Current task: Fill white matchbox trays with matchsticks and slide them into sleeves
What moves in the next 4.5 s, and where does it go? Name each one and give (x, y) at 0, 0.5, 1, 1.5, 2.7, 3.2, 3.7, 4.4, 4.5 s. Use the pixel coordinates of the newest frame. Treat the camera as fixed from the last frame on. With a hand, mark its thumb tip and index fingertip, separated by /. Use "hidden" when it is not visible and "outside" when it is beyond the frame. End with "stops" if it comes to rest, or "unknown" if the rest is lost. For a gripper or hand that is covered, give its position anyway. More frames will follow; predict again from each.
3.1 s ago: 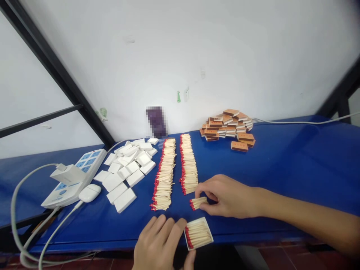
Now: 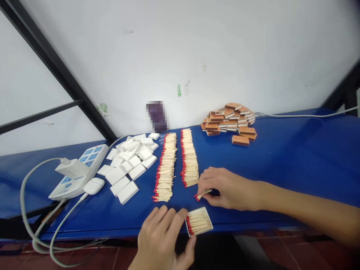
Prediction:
small bunch of red-tipped matchsticks: (202, 194) (199, 194) (197, 218) (200, 215) hidden hidden hidden hidden hidden
left hand: (187, 231)/(187, 213) (188, 229)/(188, 212) (189, 229)/(188, 212) (189, 230)/(188, 213) (189, 232)/(191, 211) (189, 228)/(194, 221) (187, 229)/(194, 222) (189, 228)/(191, 217) (189, 229)/(191, 216)
right hand: (205, 196)/(202, 201) (202, 198)/(199, 202) (200, 217)/(200, 225) (202, 217)/(206, 219) (206, 191)/(212, 193) (202, 200)/(203, 201) (201, 189)/(203, 194) (201, 198)/(193, 198) (201, 207)/(195, 207)

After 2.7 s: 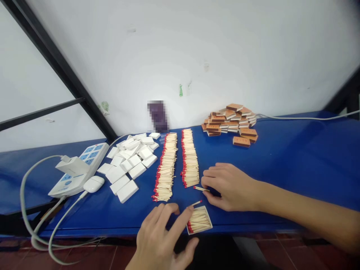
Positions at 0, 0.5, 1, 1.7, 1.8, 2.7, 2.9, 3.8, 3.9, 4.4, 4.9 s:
few loose red-tipped matchsticks: (200, 189) (200, 191) (199, 193) (197, 192) (197, 192) (199, 193) (199, 198) (196, 196) (196, 196) (195, 195) (194, 209)
left hand: (189, 232)/(190, 210) (188, 228)/(193, 221) (186, 229)/(193, 222) (188, 228)/(190, 217) (188, 228)/(190, 216) (188, 228)/(194, 214) (188, 228)/(195, 212) (186, 229)/(190, 214) (186, 229)/(190, 214) (187, 228)/(189, 213) (191, 229)/(193, 218)
right hand: (206, 192)/(211, 193) (202, 200)/(202, 201) (201, 189)/(203, 194) (201, 198)/(193, 198) (201, 207)/(194, 207) (205, 198)/(208, 195) (208, 196)/(207, 200) (201, 193)/(202, 195) (201, 193)/(202, 194) (199, 195)/(200, 197) (199, 208)/(202, 207)

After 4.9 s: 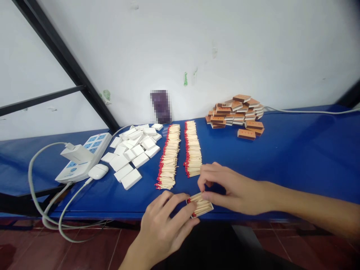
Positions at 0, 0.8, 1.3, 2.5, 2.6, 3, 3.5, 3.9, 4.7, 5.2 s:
second bunch of red-tipped matchsticks: hidden (194, 174) (194, 174) (197, 182) stops
right hand: (203, 196)/(205, 196) (202, 175)/(197, 174) (200, 178)/(197, 181) (200, 184)/(201, 185) (200, 183)/(202, 185) (201, 185)/(206, 189) (203, 187)/(207, 190) (202, 188)/(206, 190) (203, 185)/(205, 186) (204, 184)/(207, 188)

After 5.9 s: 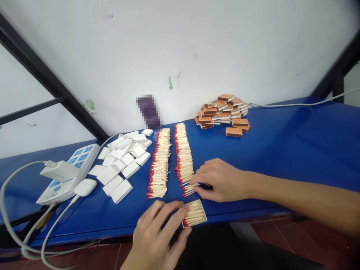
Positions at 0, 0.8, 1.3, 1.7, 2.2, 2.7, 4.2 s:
second bunch of red-tipped matchsticks: (189, 188) (189, 189) (190, 188) (190, 189) (190, 190) (193, 191) (192, 208)
right hand: (199, 187)/(203, 191) (198, 187)/(201, 187) (197, 191)/(199, 189) (197, 190)/(198, 190) (195, 191)/(198, 190) (201, 193)/(202, 192) (200, 214)/(199, 212)

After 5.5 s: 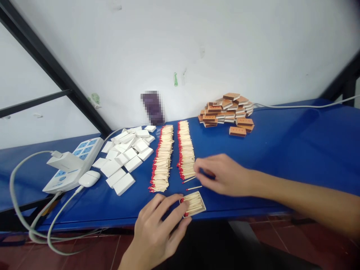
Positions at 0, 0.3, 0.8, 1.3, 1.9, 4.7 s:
white matchbox tray with matches: (193, 204) (193, 202) (187, 198) (190, 201) (190, 206) hidden
orange matchbox sleeve: (237, 131) (231, 135) (222, 141) (211, 195) (207, 200) (279, 115)
empty white matchbox tray: (124, 184) (124, 184) (124, 184) (124, 184) (124, 184) (161, 218)
pair of red-tipped matchsticks: (193, 187) (193, 187) (193, 187) hidden hidden (189, 181)
left hand: (183, 214)/(189, 207) (181, 212)/(192, 203) (179, 207)/(182, 193) (182, 210)/(184, 197) (182, 217)/(180, 200) (156, 219)/(152, 206)
right hand: (200, 174)/(201, 176) (228, 132)/(226, 130) (220, 145)/(217, 141) (210, 207)/(202, 194) (207, 219)/(202, 203) (196, 180)/(195, 181)

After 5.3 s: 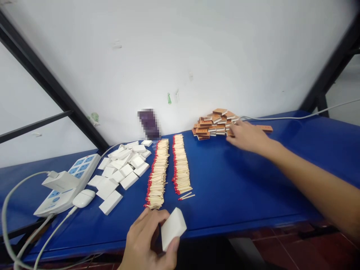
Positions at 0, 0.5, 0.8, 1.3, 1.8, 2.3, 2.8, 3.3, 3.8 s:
empty white matchbox tray: (173, 229) (181, 224) (181, 216) (179, 206) (182, 208) (189, 219) (191, 229) (191, 244) hidden
orange matchbox sleeve: (231, 133) (207, 155) (203, 157) stops
left hand: (171, 233)/(170, 223) (175, 227)/(176, 224) (176, 214)/(175, 210) (164, 224)/(158, 240) (175, 224)/(178, 203) (179, 232)/(187, 214) (174, 236)/(186, 226) (160, 243)/(179, 250) unknown
right hand: (226, 136)/(230, 134) (207, 157)/(209, 151) (193, 188)/(195, 188) (196, 196)/(191, 199) (195, 197)/(198, 202) (191, 199)/(198, 199) (195, 199)/(199, 200) (194, 198)/(188, 197) (195, 200)/(190, 199)

